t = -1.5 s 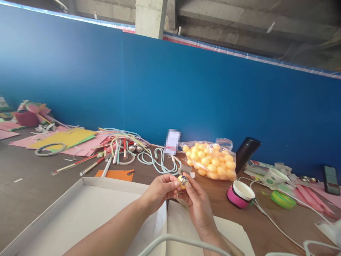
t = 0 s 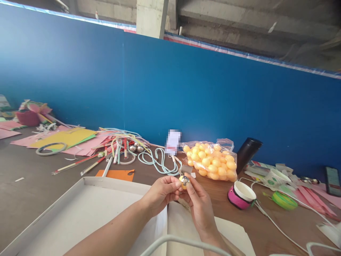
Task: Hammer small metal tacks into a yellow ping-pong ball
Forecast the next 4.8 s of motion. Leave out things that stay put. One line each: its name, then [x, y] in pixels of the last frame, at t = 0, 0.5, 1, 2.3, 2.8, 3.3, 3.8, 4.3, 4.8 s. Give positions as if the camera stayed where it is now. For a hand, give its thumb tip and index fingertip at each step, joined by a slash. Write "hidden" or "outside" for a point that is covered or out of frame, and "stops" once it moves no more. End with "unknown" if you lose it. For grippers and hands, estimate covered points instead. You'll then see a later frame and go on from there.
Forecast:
left hand: [181, 184]/[180, 187] [181, 184]/[180, 188] [181, 183]/[180, 187] [183, 184]/[181, 188] [184, 184]/[179, 187] [182, 184]/[177, 186] [176, 176]/[180, 182] [178, 179]/[183, 182] [177, 177]/[182, 180]
right hand: [189, 184]/[187, 173] [189, 184]/[187, 173] [189, 184]/[187, 173] [189, 186]/[187, 175] [189, 186]/[187, 176] [187, 186]/[185, 176] [187, 183]/[183, 175] [183, 185]/[181, 174] [182, 185]/[183, 173]

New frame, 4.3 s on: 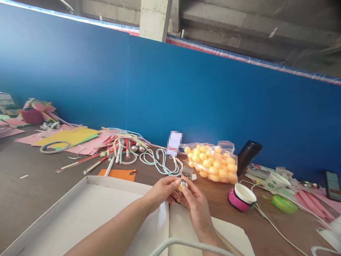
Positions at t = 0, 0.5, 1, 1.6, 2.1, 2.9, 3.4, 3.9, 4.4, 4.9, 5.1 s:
yellow ping-pong ball studded with tacks: [182, 185] [182, 183] [171, 171] [171, 172] [173, 174] stops
small wooden-handled hammer: [184, 206] [184, 206] [180, 198] [194, 187] [192, 189] [192, 188] [191, 187] [190, 187] [191, 187] [196, 189] [192, 187]
left hand: [180, 180]/[184, 183] [179, 178]/[184, 181] [167, 169]/[170, 168] [168, 169]/[169, 168] [170, 172]/[171, 170] stops
right hand: [185, 185]/[183, 175] [184, 186]/[184, 174] [184, 201]/[181, 201] [191, 190]/[194, 182] [190, 191]/[191, 183] [190, 190]/[191, 182] [190, 190]/[191, 182] [189, 191]/[190, 182] [190, 190]/[191, 182] [194, 190]/[196, 182] [191, 190]/[192, 182]

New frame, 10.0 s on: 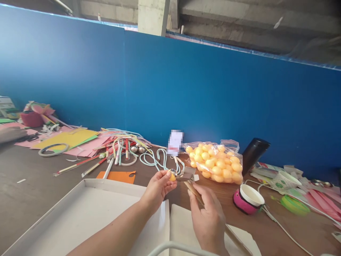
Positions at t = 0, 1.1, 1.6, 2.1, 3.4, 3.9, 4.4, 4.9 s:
yellow ping-pong ball studded with tacks: [173, 176] [177, 178] [182, 184] [184, 186] [203, 182] [201, 182] [193, 182] [184, 184]
small wooden-handled hammer: [194, 191] [185, 209] stops
left hand: [171, 172]/[171, 173] [173, 175]/[177, 174] [178, 180]/[184, 178] [181, 182]/[186, 180] [193, 176]/[190, 176] [196, 174]/[193, 175] [187, 180]/[185, 182] [181, 186]/[181, 187]
right hand: [193, 193]/[194, 185] [189, 191]/[189, 180] [186, 187]/[184, 176] [187, 187]/[183, 178] [208, 182]/[206, 176] [207, 183]/[204, 177] [198, 183]/[196, 175] [190, 186]/[188, 175]

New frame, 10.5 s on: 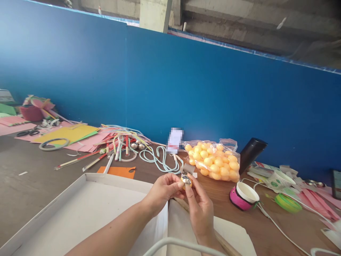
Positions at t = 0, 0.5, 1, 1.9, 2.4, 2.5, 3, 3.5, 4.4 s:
yellow ping-pong ball studded with tacks: [186, 182] [186, 182] [183, 181] [183, 185] [172, 171] [172, 169] [171, 171] stops
small wooden-handled hammer: [184, 204] [184, 204] [184, 204] [184, 204] [180, 201] [181, 202] [195, 189] [197, 190] [199, 189]
left hand: [184, 182]/[181, 185] [184, 184]/[180, 184] [178, 175]/[178, 179] [180, 179]/[186, 181] [170, 169]/[172, 165] [168, 169]/[170, 164] [168, 168]/[169, 166] [171, 171]/[171, 168] [171, 170]/[171, 167]
right hand: [188, 188]/[189, 176] [188, 188]/[189, 176] [189, 183]/[188, 173] [185, 184]/[183, 174] [183, 204]/[179, 201] [185, 203]/[181, 201] [193, 190]/[194, 182] [194, 191]/[195, 182] [194, 190]/[198, 183]

